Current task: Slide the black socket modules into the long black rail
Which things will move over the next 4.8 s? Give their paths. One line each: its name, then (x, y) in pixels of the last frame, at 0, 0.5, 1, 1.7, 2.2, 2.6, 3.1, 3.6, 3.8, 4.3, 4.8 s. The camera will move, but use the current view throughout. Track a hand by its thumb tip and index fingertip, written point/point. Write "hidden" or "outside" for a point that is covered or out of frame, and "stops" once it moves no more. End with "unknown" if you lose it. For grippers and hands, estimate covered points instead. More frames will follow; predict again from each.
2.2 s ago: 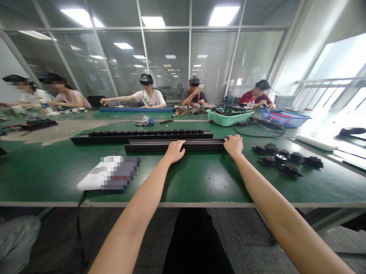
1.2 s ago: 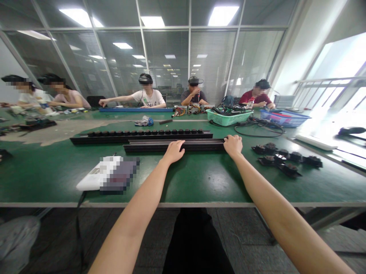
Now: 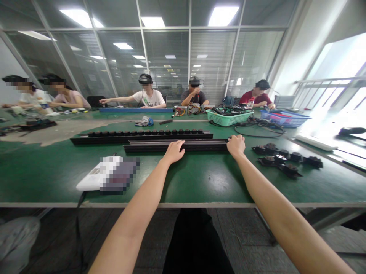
black socket module: (230, 139) (231, 139) (233, 139) (234, 139) (234, 139) (234, 139) (234, 139) (236, 139) (237, 139) (238, 139) (241, 139)
right hand: (231, 139)/(230, 140) (230, 139)/(231, 139) (228, 140)/(234, 139) (228, 140)/(234, 137) (229, 141)/(231, 137) (230, 141)/(232, 137) (229, 141)/(233, 138) (231, 141)/(234, 138) (232, 141)/(234, 138) (234, 141)/(236, 137) (237, 141)/(239, 137)

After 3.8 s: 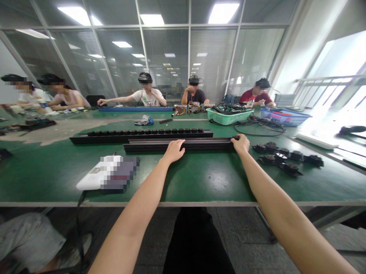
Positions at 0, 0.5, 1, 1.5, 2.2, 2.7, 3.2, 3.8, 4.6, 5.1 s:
long black empty rail: (184, 145) (184, 145) (184, 145) (184, 145) (184, 145) (184, 145) (184, 146) (183, 147) (186, 139) (249, 146)
black socket module: (237, 138) (239, 137) (241, 137) (243, 137) (257, 142) (269, 146) (262, 151) (262, 151) hidden hidden
left hand: (184, 148)/(186, 141) (184, 148)/(186, 141) (184, 148)/(185, 141) (183, 148)/(185, 141) (183, 149)/(185, 141) (183, 149)/(185, 141) (183, 146)/(186, 140) (183, 139)/(183, 142) (183, 134)/(182, 139) (186, 137)/(183, 142)

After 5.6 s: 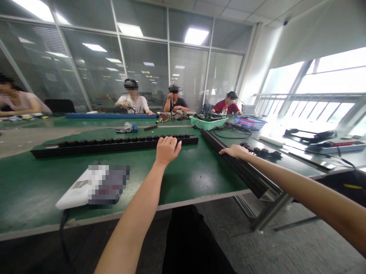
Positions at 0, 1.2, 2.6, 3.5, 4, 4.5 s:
long black empty rail: (228, 155) (237, 150) (243, 147) (242, 148) (238, 145) (238, 145)
long black rail filled with sockets: (121, 145) (121, 145) (121, 145) (121, 145) (127, 145) (128, 148)
left hand: (180, 142)/(176, 147) (180, 143)/(177, 147) (179, 143)/(176, 148) (181, 154)/(177, 160) (180, 157)/(176, 162) (180, 157)/(175, 162)
right hand: (219, 151)/(229, 153) (231, 151)/(240, 145) (237, 148)/(244, 147) (220, 144)/(227, 141) (189, 143)/(190, 140) (197, 147)/(198, 147)

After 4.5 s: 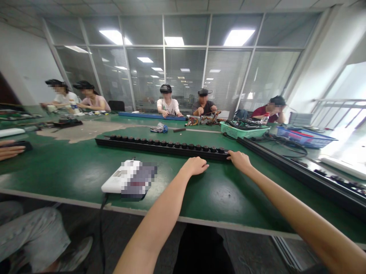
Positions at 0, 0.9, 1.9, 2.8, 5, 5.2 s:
long black rail filled with sockets: (160, 148) (181, 154) stops
left hand: (208, 166)/(202, 170) (200, 152)/(193, 143) (197, 152)/(189, 150) (199, 154)/(189, 150) stops
right hand: (228, 157)/(229, 157) (260, 168)/(266, 161) (252, 166)/(256, 161) (254, 165)/(261, 162) (278, 144)/(275, 146) (270, 147)/(268, 151)

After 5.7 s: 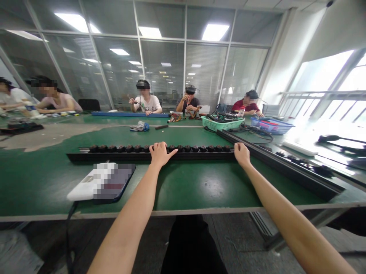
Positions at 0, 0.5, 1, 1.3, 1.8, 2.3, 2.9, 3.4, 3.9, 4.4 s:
right hand: (236, 143)/(233, 145) (224, 147)/(226, 148) (225, 148)/(225, 149) (225, 148)/(226, 149) (224, 149)/(226, 147) (224, 149)/(225, 148) (225, 149)/(226, 148) (226, 149)/(226, 148) stops

